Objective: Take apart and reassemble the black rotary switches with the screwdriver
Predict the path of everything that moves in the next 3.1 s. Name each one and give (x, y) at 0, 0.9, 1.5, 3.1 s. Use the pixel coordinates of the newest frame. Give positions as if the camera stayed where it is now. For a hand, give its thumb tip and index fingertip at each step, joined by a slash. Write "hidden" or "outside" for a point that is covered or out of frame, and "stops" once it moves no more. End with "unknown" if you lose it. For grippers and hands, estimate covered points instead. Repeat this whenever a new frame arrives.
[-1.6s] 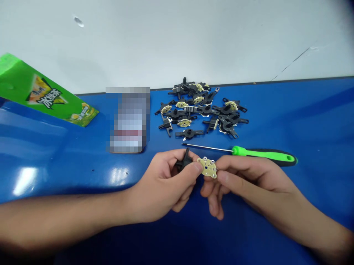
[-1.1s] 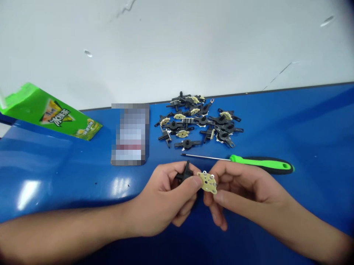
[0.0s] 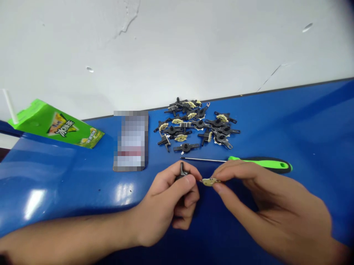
black rotary switch housing: (183, 172) (183, 175) (174, 177) (172, 171)
yellow switch contact plate: (209, 181) (202, 183) (198, 184) (198, 184)
left hand: (201, 173)/(197, 181) (199, 177)/(198, 173) (188, 170)/(189, 172) (177, 164)/(187, 176)
right hand: (218, 178)/(214, 183) (190, 192)/(182, 192) (209, 184)/(201, 186) (208, 188)/(198, 187)

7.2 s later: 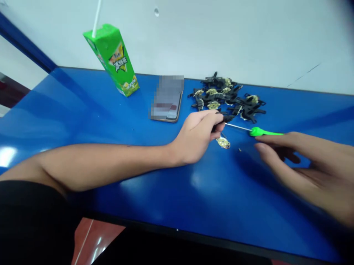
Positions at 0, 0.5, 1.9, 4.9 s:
black rotary switch housing: (224, 119) hidden (215, 131) hidden
left hand: (226, 115)/(217, 132) (227, 124)/(222, 136) (243, 130)/(234, 144) (264, 119)/(246, 125)

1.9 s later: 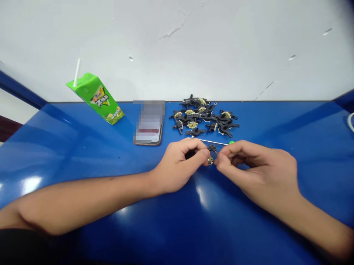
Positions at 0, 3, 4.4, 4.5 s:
left hand: (213, 151)/(207, 165) (222, 145)/(215, 147) (226, 144)/(221, 150) (226, 145)/(219, 150)

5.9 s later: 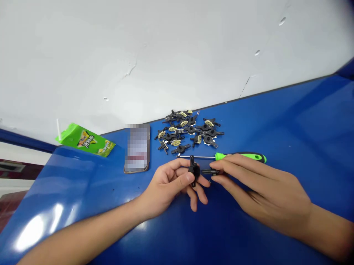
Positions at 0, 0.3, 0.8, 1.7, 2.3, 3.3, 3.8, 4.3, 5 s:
black rotary switch housing: (194, 170) (194, 172) (193, 170) (179, 169) (181, 171) (181, 171) (182, 170) (182, 170) (184, 172)
yellow switch contact plate: (195, 178) (195, 178) (195, 178) (195, 178) (197, 177) (203, 173) (202, 170) (200, 168) (197, 169)
black switch rotor shaft: (209, 172) (201, 175) hidden hidden hidden hidden hidden hidden hidden
left hand: (195, 173)/(202, 171) (198, 176)/(203, 173) (201, 177)/(211, 166) (182, 168)/(190, 168) (185, 170)/(192, 169) (186, 169)/(192, 169) (189, 170)/(193, 168) (190, 176)/(194, 164) (190, 180)/(195, 166)
right hand: (221, 172)/(209, 169) (218, 180)/(206, 185) (198, 167)/(201, 182) (215, 175)/(205, 168) (202, 172)/(201, 179) (206, 173)/(210, 178) (206, 170)/(201, 164) (213, 170)/(204, 167) (213, 191)/(208, 197)

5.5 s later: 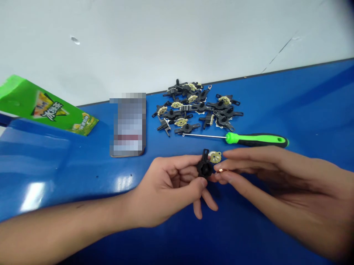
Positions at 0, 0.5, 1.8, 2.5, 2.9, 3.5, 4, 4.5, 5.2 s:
black rotary switch housing: (205, 167) (205, 170) (209, 172) (206, 177) (206, 179) (190, 160) (190, 158) (200, 160) (208, 167)
yellow switch contact plate: (215, 157) (215, 157) (215, 157) (215, 157) (215, 157) (217, 155) (230, 162) (226, 165) (213, 172)
small copper contact spring: (220, 170) hidden (208, 177) (206, 182) (206, 182) (189, 162) (190, 160) (201, 162) hidden
left hand: (216, 181)/(225, 164) (221, 192)/(228, 188) (214, 183)/(235, 173) (216, 197)/(231, 186) (213, 196)/(233, 192) (197, 166)/(204, 159) (196, 163)/(204, 155) (209, 166)/(210, 154) (222, 180)/(233, 173)
right hand: (226, 168)/(222, 160) (218, 165)/(213, 175) (212, 169)/(214, 161) (213, 177)/(207, 170) (213, 180)/(209, 175) (221, 158)/(219, 154) (225, 159)/(230, 152) (220, 161)/(227, 165) (204, 169)/(218, 177)

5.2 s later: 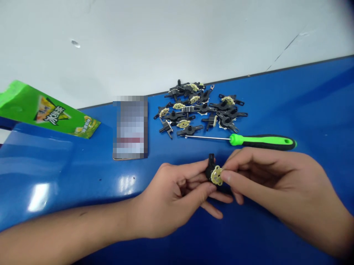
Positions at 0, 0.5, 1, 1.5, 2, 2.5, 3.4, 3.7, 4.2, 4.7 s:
black rotary switch housing: (212, 170) (213, 173) (213, 176) (211, 178) (210, 179) (212, 181) (206, 179) (205, 178) (207, 178) (207, 184)
yellow switch contact plate: (217, 176) (218, 180) (215, 182) (211, 187) (210, 187) (212, 190) (206, 186) (207, 184) (209, 183) (209, 188)
left hand: (227, 184)/(238, 176) (239, 202)/(240, 190) (234, 196)/(229, 200) (238, 195)/(231, 205) (248, 213)/(222, 200) (236, 195)/(223, 194) (228, 202)/(216, 197) (229, 199)/(211, 203) (222, 208)/(207, 207) (220, 211)/(204, 208)
right hand: (208, 173)/(223, 181) (215, 179)/(233, 196) (218, 178)/(230, 201) (231, 188)/(218, 182) (224, 190)/(216, 186) (222, 187)/(218, 191) (232, 176)/(229, 182) (234, 174)/(227, 178) (244, 213)/(213, 191) (224, 192)/(222, 196)

